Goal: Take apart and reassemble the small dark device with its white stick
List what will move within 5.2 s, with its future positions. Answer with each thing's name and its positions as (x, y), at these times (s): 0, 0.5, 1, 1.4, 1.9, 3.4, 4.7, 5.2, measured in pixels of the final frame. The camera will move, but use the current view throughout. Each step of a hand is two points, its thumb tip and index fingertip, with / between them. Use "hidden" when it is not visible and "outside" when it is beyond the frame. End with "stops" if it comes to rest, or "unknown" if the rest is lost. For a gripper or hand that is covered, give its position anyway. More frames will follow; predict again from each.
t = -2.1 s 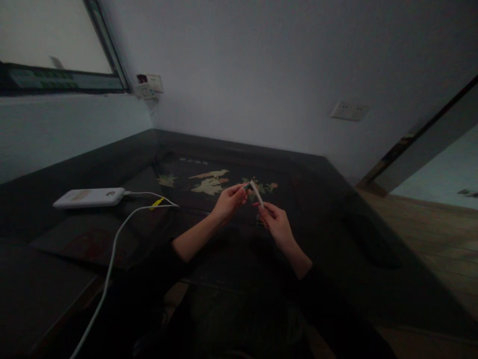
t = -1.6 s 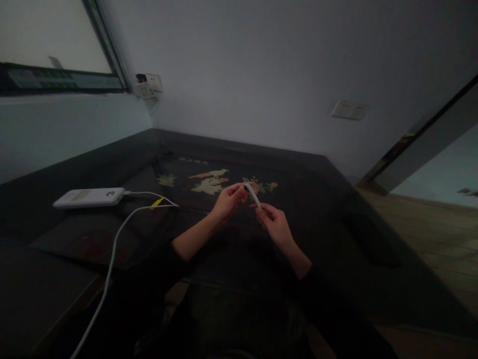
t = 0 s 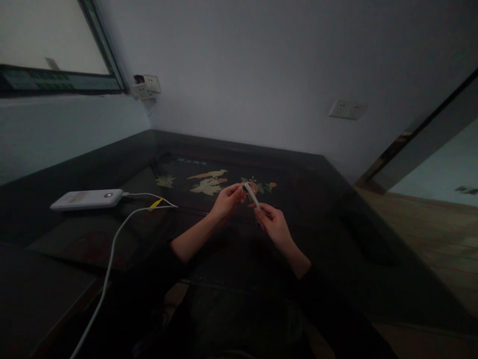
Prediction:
white stick: (253, 196) (257, 194) (252, 196) (257, 193) (252, 197) (258, 193) (262, 193) (265, 196)
small dark device: (243, 185) (245, 185) (242, 186) (245, 185) (242, 185) (245, 185) (252, 194) (256, 203)
left hand: (244, 189)/(251, 186) (244, 189)/(249, 188) (244, 188)/(250, 187) (245, 189)/(250, 187) (244, 187)/(251, 185) (245, 188)/(250, 189) (255, 197)/(258, 197) (260, 207)/(262, 208)
right hand: (254, 208)/(249, 208) (257, 206)/(252, 206) (253, 209)/(248, 209) (258, 205)/(253, 205) (253, 210)/(248, 209) (258, 206)/(255, 206) stops

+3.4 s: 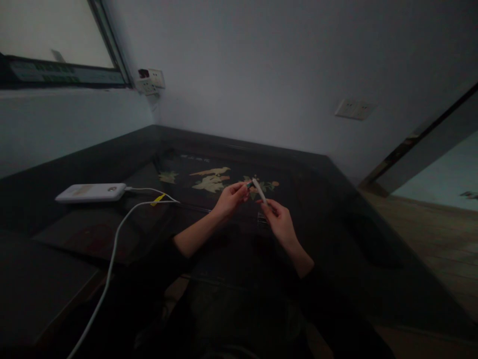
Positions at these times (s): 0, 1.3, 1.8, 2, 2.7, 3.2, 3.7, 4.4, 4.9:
white stick: (261, 191) (265, 192) (267, 195) (267, 196) (277, 192) (274, 192) (276, 193) (277, 195) (277, 198)
small dark device: (248, 183) (255, 192) (259, 201) (259, 201) (260, 200) (260, 199) (260, 201) (261, 204) (262, 206)
left hand: (248, 186)/(253, 187) (257, 195)/(260, 196) (263, 205)/(264, 206) (264, 206)/(263, 209) (260, 200)/(257, 205) (258, 198)/(254, 203) (257, 197)/(264, 207) (258, 202)/(267, 207) (259, 203)/(269, 210)

